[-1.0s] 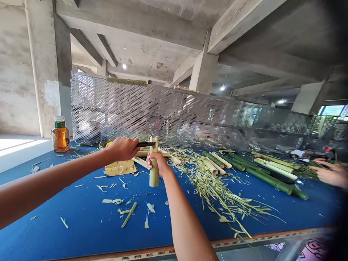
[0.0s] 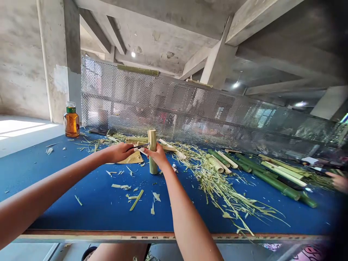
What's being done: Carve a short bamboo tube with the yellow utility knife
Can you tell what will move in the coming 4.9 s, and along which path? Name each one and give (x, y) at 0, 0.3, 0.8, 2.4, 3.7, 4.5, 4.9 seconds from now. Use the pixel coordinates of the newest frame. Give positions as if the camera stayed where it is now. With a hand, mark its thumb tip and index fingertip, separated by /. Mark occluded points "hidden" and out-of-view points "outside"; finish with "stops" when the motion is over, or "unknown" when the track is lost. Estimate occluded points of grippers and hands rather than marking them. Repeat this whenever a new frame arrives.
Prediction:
short pale green bamboo tube: (153, 152) (154, 155) (150, 156) (139, 145) (127, 138) (128, 139) (129, 140)
yellow utility knife: (129, 149) (129, 148) (100, 134) hidden hidden (143, 152) (145, 152)
left hand: (138, 149)/(136, 154) (136, 151)/(132, 151) (111, 133)/(104, 135) (142, 152)/(142, 154) (126, 147)/(122, 144) (125, 148)/(120, 147) (126, 150)/(121, 150)

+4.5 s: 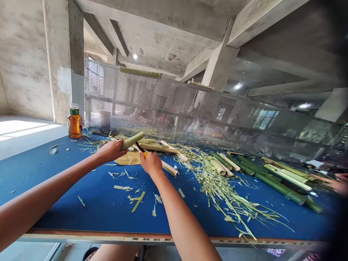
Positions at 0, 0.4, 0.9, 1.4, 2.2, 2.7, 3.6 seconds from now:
short pale green bamboo tube: (130, 141) (131, 142) (131, 142) (120, 145) (126, 139) (122, 141) (128, 140)
yellow utility knife: (145, 154) (147, 154) (148, 153) (163, 150) (148, 150) (147, 150) (151, 149)
left hand: (127, 150)/(122, 149) (128, 152)/(124, 152) (129, 152)/(124, 152) (118, 155)/(111, 154) (117, 149)/(113, 148) (118, 151)/(114, 151) (126, 150)/(124, 146)
right hand: (141, 152)/(145, 159) (143, 152)/(147, 158) (144, 151)/(150, 156) (160, 146)/(162, 156) (144, 145)/(152, 151) (140, 148)/(150, 156) (143, 146)/(151, 152)

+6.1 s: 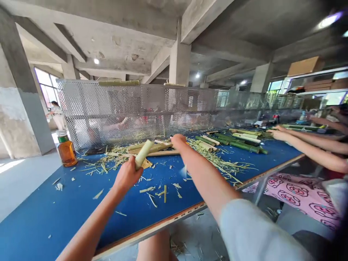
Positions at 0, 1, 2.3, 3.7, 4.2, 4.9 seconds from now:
short pale green bamboo tube: (141, 156) (140, 153) (124, 158) (119, 156) (130, 152) (127, 156)
yellow utility knife: (174, 140) (170, 128) (183, 128) hidden (148, 155) (148, 145)
left hand: (135, 164)/(133, 159) (133, 165)/(131, 160) (126, 170)/(126, 165) (125, 172)/(123, 169) (132, 164)/(130, 161) (129, 167)/(127, 165)
right hand: (162, 138)/(168, 141) (161, 126)/(168, 132) (178, 124)/(185, 131) unknown

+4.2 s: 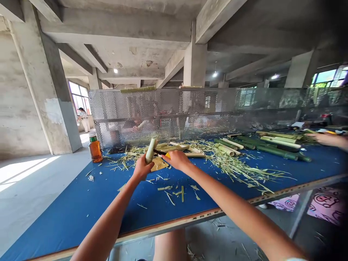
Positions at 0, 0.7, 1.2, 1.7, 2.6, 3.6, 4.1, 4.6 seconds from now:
short pale green bamboo tube: (150, 152) (148, 155) (142, 154) (136, 153) (145, 157) (140, 154) (137, 151) (135, 154)
yellow utility knife: (167, 154) (167, 145) (156, 151) (156, 154) (172, 150) (159, 155) (172, 144) (152, 157)
left hand: (152, 163)/(151, 159) (150, 165)/(148, 163) (147, 164)/(144, 162) (142, 162)/(139, 160) (144, 166)/(143, 165) (142, 164)/(140, 163) (141, 163)/(139, 162) (136, 163)/(134, 162)
right hand: (161, 155)/(169, 159) (165, 144)/(170, 150) (153, 153)/(154, 158) (149, 155)/(156, 159) (167, 148)/(171, 155) (151, 154)/(158, 157) (169, 143)/(173, 152) (145, 157)/(153, 161)

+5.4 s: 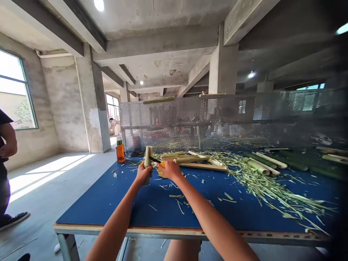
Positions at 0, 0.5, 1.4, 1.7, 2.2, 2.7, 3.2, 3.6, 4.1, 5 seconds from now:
short pale green bamboo tube: (148, 160) (152, 161) (149, 159) (152, 160) (150, 159) (152, 161) (142, 167) (147, 164) (154, 160) (153, 159)
yellow utility knife: (163, 165) (170, 165) (165, 162) (169, 163) (188, 157) (170, 165) (194, 162) (180, 158) (170, 167) (195, 155)
right hand: (156, 163)/(163, 167) (161, 163)/(169, 165) (159, 164)/(167, 168) (163, 160)/(170, 162) (182, 157)/(189, 158) (167, 167)/(171, 168) (195, 150)/(192, 157) (177, 158)/(180, 160) (165, 166)/(171, 168) (193, 155)/(196, 161)

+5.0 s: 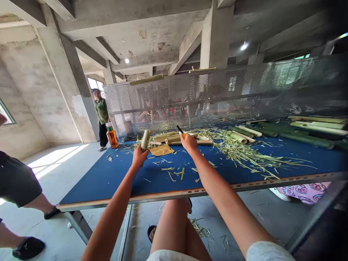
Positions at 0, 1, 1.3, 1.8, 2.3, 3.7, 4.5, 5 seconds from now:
short pale green bamboo tube: (145, 143) (142, 146) (140, 146) (141, 146) (134, 149) (154, 144) (146, 144) (143, 150)
yellow utility knife: (184, 135) (167, 137) (158, 145) (156, 150) (154, 148) (184, 141) (173, 147) (181, 146)
left hand: (149, 152)/(146, 151) (146, 153)/(142, 152) (145, 152)/(142, 151) (144, 154)/(141, 152) (139, 157)/(136, 156) (154, 153)/(150, 150) (153, 148)/(149, 148) (146, 146)/(146, 147)
right hand: (182, 134)/(186, 140) (164, 136)/(168, 144) (152, 146)/(156, 150) (151, 149)/(157, 149) (144, 150)/(151, 147) (172, 138)/(179, 142) (167, 149)/(173, 147) (181, 135)/(179, 147)

